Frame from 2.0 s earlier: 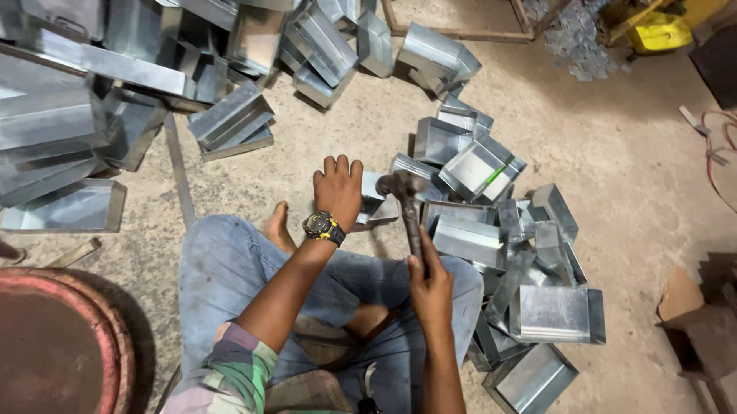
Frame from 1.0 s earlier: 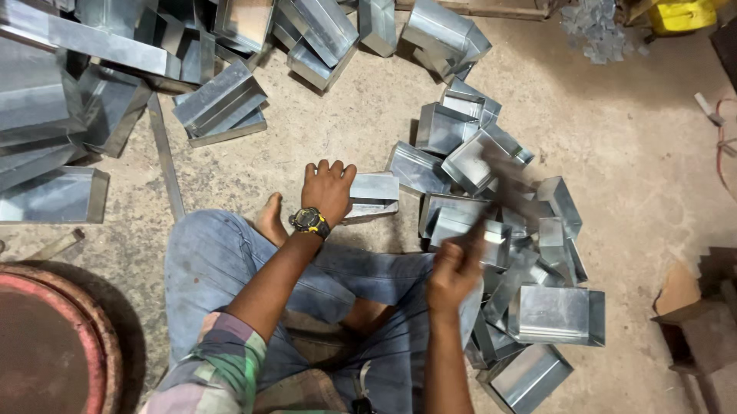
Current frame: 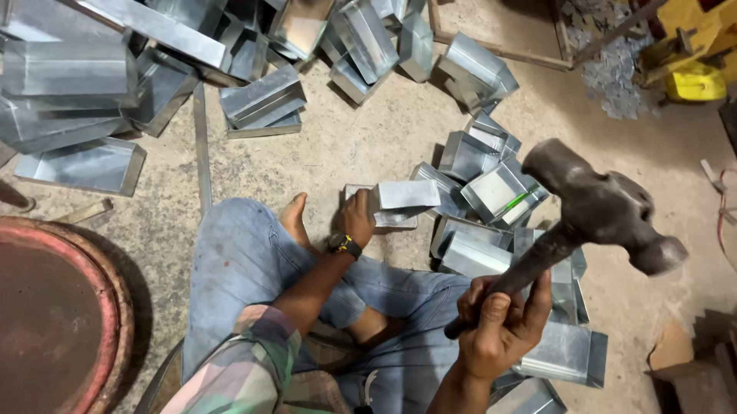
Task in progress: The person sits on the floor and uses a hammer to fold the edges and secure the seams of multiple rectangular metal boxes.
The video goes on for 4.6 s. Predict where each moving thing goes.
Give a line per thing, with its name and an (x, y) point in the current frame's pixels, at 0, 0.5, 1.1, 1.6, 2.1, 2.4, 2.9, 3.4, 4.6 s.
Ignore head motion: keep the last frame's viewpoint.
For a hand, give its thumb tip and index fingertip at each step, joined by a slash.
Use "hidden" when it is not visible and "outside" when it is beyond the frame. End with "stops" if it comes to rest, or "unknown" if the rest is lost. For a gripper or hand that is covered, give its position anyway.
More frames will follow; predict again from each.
ball-peen hammer: (558, 239) (430, 212) (605, 259) (475, 222) (447, 228) (445, 236) (561, 233) (436, 199) (437, 231)
rectangular sheet-metal box: (403, 199) (394, 192) (377, 202) (381, 200) (380, 201) (381, 205) (409, 207) (403, 203) (381, 205)
left hand: (369, 208)/(366, 186) (366, 206)/(364, 187) (372, 198)/(379, 188) (373, 196)/(380, 187) (373, 189)/(379, 181) (375, 192)/(380, 184) (376, 219)/(375, 197) (374, 219)/(370, 197) (378, 206)/(386, 189)
right hand: (497, 294)/(540, 266) (427, 266)/(442, 236) (543, 310)/(596, 286) (465, 266)/(482, 245) (438, 268)/(454, 247) (430, 271)/(446, 251) (516, 298)/(554, 265) (450, 264)/(463, 229) (424, 274)/(442, 256)

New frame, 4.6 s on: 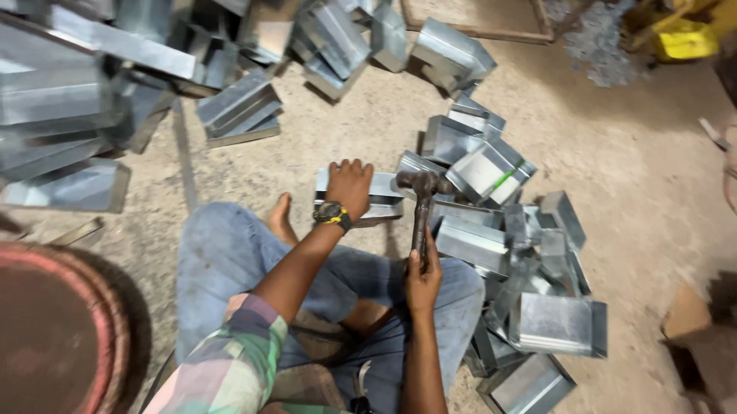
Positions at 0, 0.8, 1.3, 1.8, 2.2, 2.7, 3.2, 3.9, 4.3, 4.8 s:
ball-peen hammer: (421, 209) (426, 207) (371, 201) (400, 205) (398, 216) (398, 220) (401, 224) (388, 225) (388, 230) (406, 241)
rectangular sheet-metal box: (362, 190) (375, 183) (373, 176) (360, 177) (349, 177) (350, 171) (325, 163) (94, 61) stops
left hand: (362, 192)/(367, 174) (340, 201)/(332, 181) (339, 199)/(329, 179) (336, 200)/(325, 200) (344, 205)/(354, 223) (348, 194)/(359, 212) (330, 190)/(345, 199) (292, 145)/(276, 154) (342, 179)/(334, 176) (344, 189)/(333, 179)
right hand: (414, 253)/(430, 233) (405, 239)/(422, 221) (380, 243)/(393, 223) (395, 245)/(408, 228) (395, 249)/(405, 235) (396, 264)/(406, 243) (402, 258)/(411, 241) (387, 259)/(391, 254) (387, 247)/(381, 259) (391, 254)/(396, 256)

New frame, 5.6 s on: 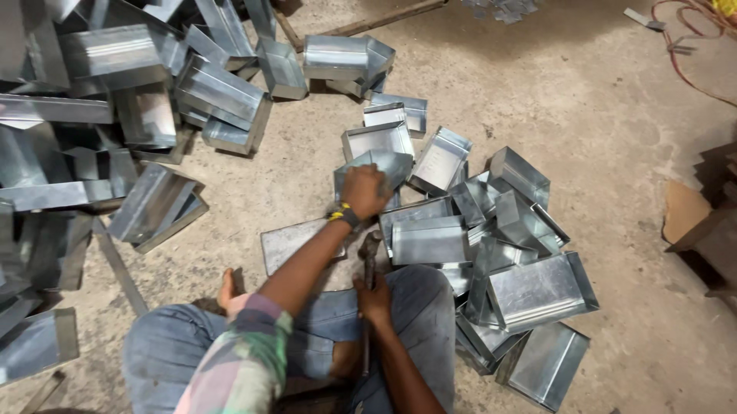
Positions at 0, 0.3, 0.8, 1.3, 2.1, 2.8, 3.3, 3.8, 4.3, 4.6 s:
ball-peen hammer: (370, 267) (370, 263) (359, 261) (350, 235) (357, 238) (360, 239) (370, 252) (343, 249) (333, 236) (356, 244)
sheet-metal box with green mark: (374, 173) (304, 216) (290, 224) (294, 216) (296, 249) (300, 221) (295, 221) (295, 228) (288, 244) (299, 239)
left hand: (388, 194)/(380, 189) (310, 239)/(300, 234) (286, 220)/(255, 200) (294, 222)/(269, 191) (296, 263)/(273, 219) (298, 235)/(282, 200) (298, 236)/(273, 191) (299, 241)/(272, 195) (295, 262)/(275, 220) (281, 218)/(285, 216)
right hand: (354, 276)/(361, 279) (357, 270)/(361, 275) (357, 270)/(352, 274) (348, 266)/(356, 241) (351, 268)/(353, 246) (356, 257)/(353, 257) (357, 282)/(356, 265) (342, 265)/(340, 266) (332, 253)/(338, 251) (356, 262)/(352, 268)

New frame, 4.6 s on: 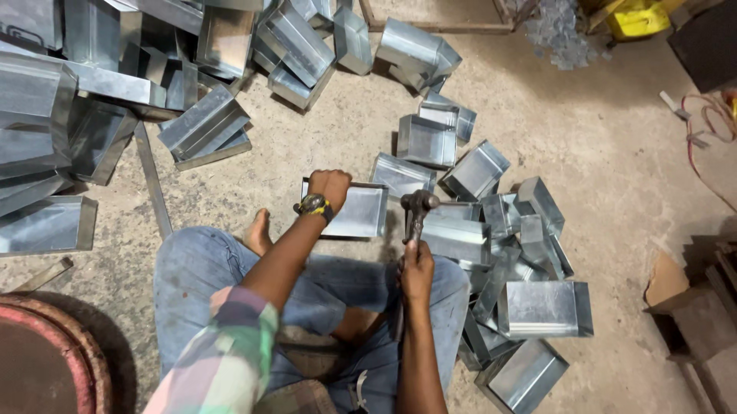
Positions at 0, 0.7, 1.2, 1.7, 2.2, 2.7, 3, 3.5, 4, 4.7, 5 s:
ball-peen hammer: (415, 225) (431, 212) (396, 216) (467, 257) (345, 211) (362, 207) (395, 208) (396, 195) (463, 225) (412, 221) (398, 221)
sheet-metal box with green mark: (346, 209) (340, 204) (339, 204) (347, 205) (351, 197) (351, 192) (340, 191) (341, 202) (334, 200) (331, 206) (330, 210)
left hand: (342, 184)/(344, 184) (342, 210)/(341, 192) (339, 204)/(341, 190) (303, 214)/(296, 194) (315, 215)/(304, 193) (317, 214)/(303, 189) (314, 193)/(315, 174) (336, 187)/(337, 178) (329, 197)/(332, 187) (332, 203)/(333, 195) (334, 201)/(333, 194)
right hand: (412, 242)/(403, 246) (422, 225)/(408, 224) (393, 234)/(384, 247) (429, 251)/(424, 248) (345, 232)/(354, 226) (348, 225)/(352, 224) (392, 232)/(389, 240) (399, 217)/(398, 224) (454, 246)/(440, 241) (406, 250)/(400, 255) (391, 235)/(389, 240)

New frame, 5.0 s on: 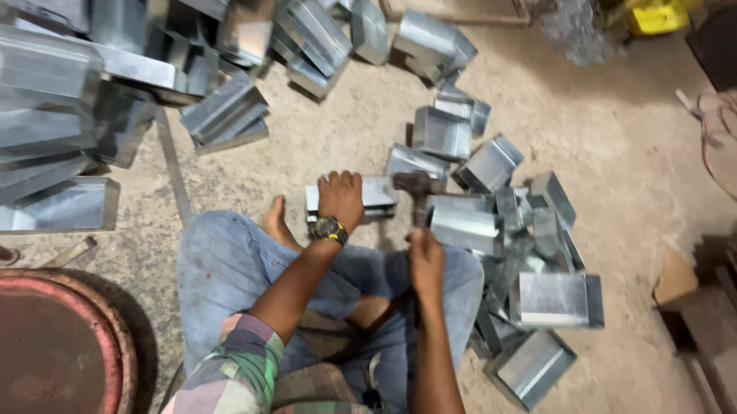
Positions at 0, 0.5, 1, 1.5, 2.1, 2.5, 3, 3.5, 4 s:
ball-peen hammer: (419, 209) (467, 191) (377, 184) (441, 204) (445, 212) (419, 205) (449, 209) (414, 235) (408, 224)
sheet-metal box with green mark: (351, 197) (386, 178) (387, 183) (360, 193) (366, 189) (367, 189) (149, 32) (56, 81) (56, 81)
rectangular sheet-metal box: (464, 229) (464, 229) (464, 229) (464, 229) (464, 229) (464, 229) (464, 229) (464, 229) (490, 232)
left hand: (354, 188)/(353, 180) (360, 199)/(351, 182) (358, 200)/(348, 179) (359, 194)/(362, 181) (330, 193)/(318, 167) (321, 199)/(317, 197) (189, 73)/(206, 69) (296, 158)/(295, 163) (456, 240)/(460, 230)
right hand: (412, 223)/(409, 228) (436, 213)/(441, 197) (389, 211)/(394, 216) (432, 228)/(423, 234) (438, 231)/(429, 238) (409, 225)/(409, 227) (440, 223)/(432, 232) (413, 234)/(408, 248) (395, 244)/(404, 251)

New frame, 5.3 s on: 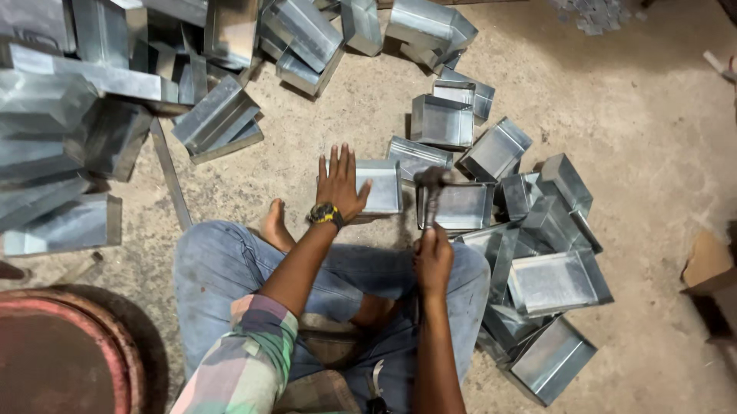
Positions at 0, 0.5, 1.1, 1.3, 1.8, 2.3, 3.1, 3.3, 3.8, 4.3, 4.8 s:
ball-peen hammer: (430, 202) (418, 211) (416, 197) (459, 212) (414, 198) (445, 212) (422, 200) (429, 204) (413, 199) (445, 205) (492, 195)
rectangular sheet-metal box: (360, 187) (355, 171) (346, 172) (347, 189) (347, 196) (354, 206) (352, 172) (346, 175) (345, 199) (350, 194) (351, 192)
left hand: (372, 181)/(350, 148) (364, 176)/(349, 140) (362, 175)/(346, 135) (362, 203)/(349, 159) (364, 212)/(355, 168) (347, 180)/(345, 168) (372, 188)/(356, 143) (373, 195)/(360, 147) (367, 211)/(364, 169) (347, 184)/(352, 174) (353, 199)/(349, 180)
right hand: (429, 230)/(424, 224) (419, 228)/(426, 221) (416, 217)/(426, 208) (442, 247)/(449, 233) (415, 232)/(420, 224) (437, 235)/(433, 232) (422, 233)/(426, 222) (423, 237)/(429, 226) (408, 214)/(422, 208) (439, 232)/(430, 232) (456, 199)/(456, 193)

